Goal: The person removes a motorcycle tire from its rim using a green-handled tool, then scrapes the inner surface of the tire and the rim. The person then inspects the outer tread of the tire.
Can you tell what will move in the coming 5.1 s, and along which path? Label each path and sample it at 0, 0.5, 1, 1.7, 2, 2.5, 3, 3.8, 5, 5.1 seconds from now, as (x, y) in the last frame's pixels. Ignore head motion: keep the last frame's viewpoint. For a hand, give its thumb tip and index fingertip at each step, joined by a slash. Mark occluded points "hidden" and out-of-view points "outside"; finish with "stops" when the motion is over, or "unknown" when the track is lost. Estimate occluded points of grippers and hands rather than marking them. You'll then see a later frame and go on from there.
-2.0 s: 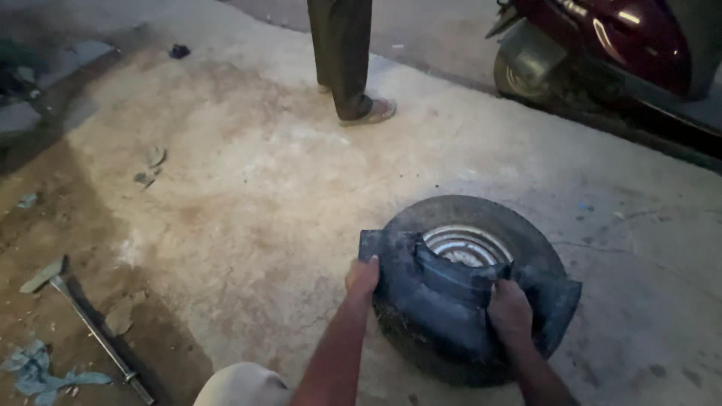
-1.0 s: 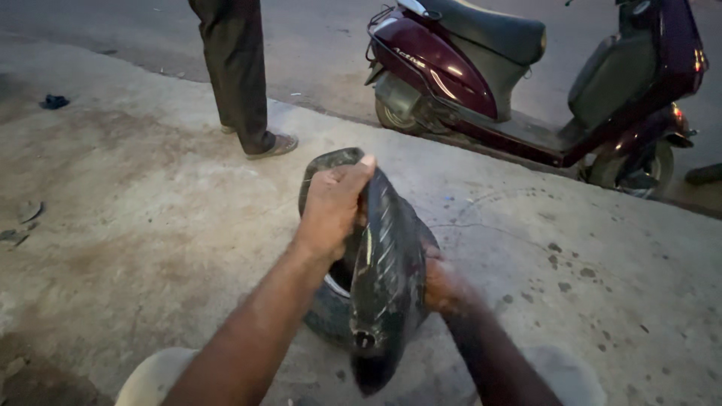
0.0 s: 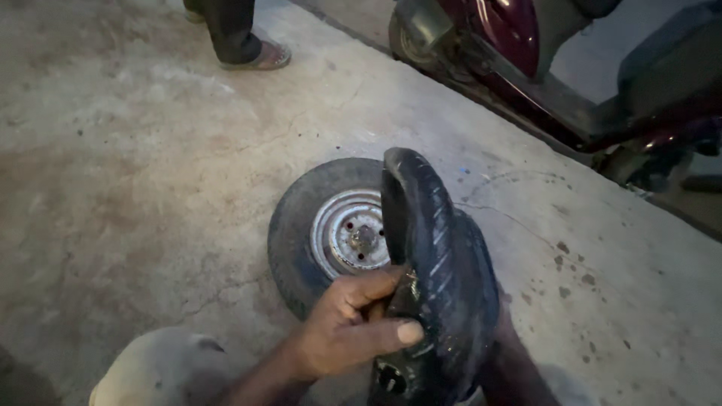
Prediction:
black rubber inner tube: (434, 282) (427, 276) (438, 276) (415, 265) (383, 267) (355, 276) (311, 261) (391, 261) (360, 227) (369, 226)
small green-handled tool: hidden hidden hidden hidden hidden (447, 288) (448, 283) (466, 292) (461, 270) (461, 273)
left hand: (411, 332)/(438, 280) (397, 305)/(418, 282) (409, 328)/(428, 285) (370, 268)/(381, 235) (341, 241)/(376, 234) (355, 205)/(386, 212) (329, 195)/(362, 208) (305, 235)/(337, 243) (393, 248)/(379, 235) (392, 247)/(375, 237)
right hand: (463, 260)/(444, 238) (471, 266)/(453, 252) (491, 241)/(464, 227) (474, 244)/(461, 227) (446, 261)/(438, 239) (437, 251)/(432, 249) (435, 251)/(426, 249) (493, 267)/(480, 261) (461, 234)/(450, 232) (456, 237)/(443, 238)

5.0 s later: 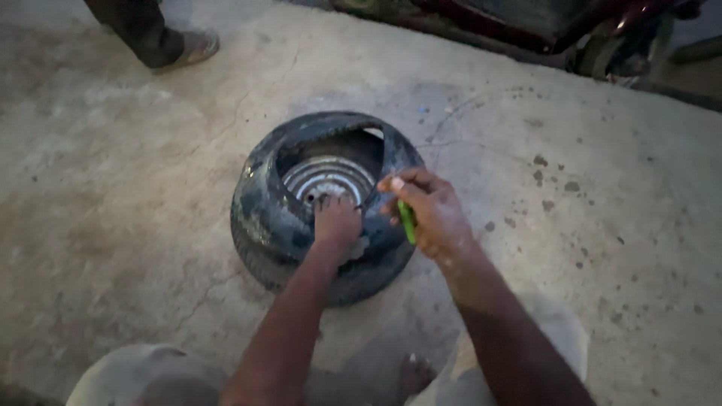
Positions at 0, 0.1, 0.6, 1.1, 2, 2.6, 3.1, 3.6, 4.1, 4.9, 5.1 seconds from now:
black rubber inner tube: (325, 197) (336, 195) (331, 198) (312, 230) stops
small green-handled tool: (406, 220) (409, 222) hidden hidden hidden hidden hidden (355, 242) (358, 239) (354, 245) (353, 244)
left hand: (362, 211)/(347, 201) (362, 211)/(346, 205) (349, 235)/(337, 237) (330, 269)/(317, 256) (346, 265)/(349, 257) (345, 268)/(343, 258) (348, 267)/(347, 261) (349, 264)/(345, 262) (342, 262)/(340, 262) (342, 262)/(342, 262) (336, 261)/(341, 269)
right hand: (398, 183)/(389, 184) (395, 187)/(386, 192) (366, 218)/(367, 211) (354, 260)/(350, 253) (353, 261)/(349, 252) (358, 259)/(354, 253) (361, 256)/(360, 239) (346, 254)/(349, 240) (355, 248)/(353, 238) (351, 254)/(351, 241) (348, 254)/(348, 242)

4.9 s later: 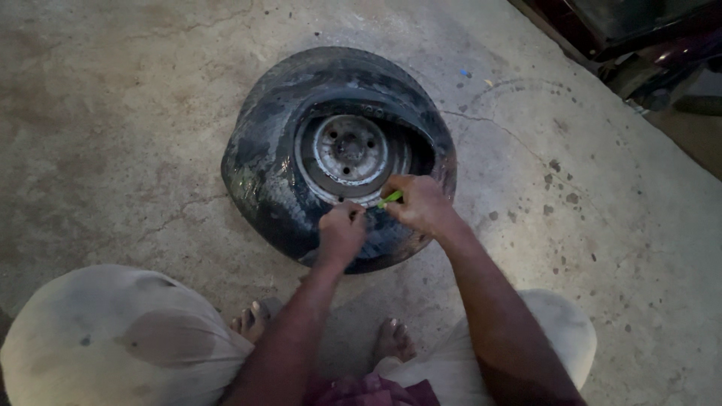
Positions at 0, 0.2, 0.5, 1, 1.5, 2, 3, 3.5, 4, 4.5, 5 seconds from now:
black rubber inner tube: (338, 169) (339, 169) (340, 167) (342, 170) (344, 164) (358, 171) (342, 164) stops
small green-handled tool: (390, 198) (390, 197) (387, 199) (386, 202) hidden hidden (375, 205) stops
right hand: (386, 207)/(386, 193) (383, 207)/(383, 193) (382, 207)/(383, 194) (379, 211)/(379, 196) (365, 204)/(363, 192) (366, 198)/(372, 188) (369, 207)/(374, 193) (371, 206)/(383, 199) (371, 207)/(376, 195) (368, 210)/(385, 201) (370, 207)/(378, 196)

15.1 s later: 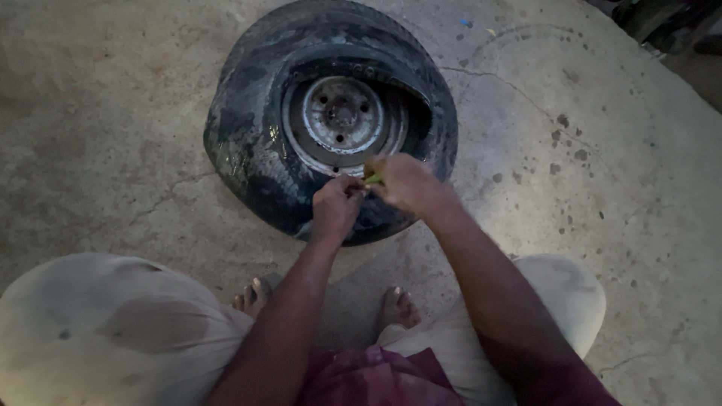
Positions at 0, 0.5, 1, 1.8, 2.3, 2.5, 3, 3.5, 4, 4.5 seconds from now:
small green-handled tool: (373, 179) (371, 176) (372, 175) (362, 173) (405, 126) (430, 119) (419, 128) (416, 136) (412, 145) (400, 152)
left hand: (363, 192)/(359, 183) (363, 192)/(358, 184) (363, 192)/(359, 180) (332, 173)/(333, 166) (334, 169)/(334, 167) (336, 164)/(338, 155) (335, 165)/(338, 154) (348, 177)/(344, 172) (357, 181)/(352, 175) (338, 173)/(342, 169)
right hand: (362, 186)/(370, 172) (362, 180)/(365, 167) (369, 180)/(377, 170) (362, 176)/(362, 165) (398, 129)/(402, 119) (425, 113)/(435, 105) (411, 123)/(418, 114) (407, 135)/(414, 126) (397, 144)/(407, 135) (392, 162)/(395, 153)

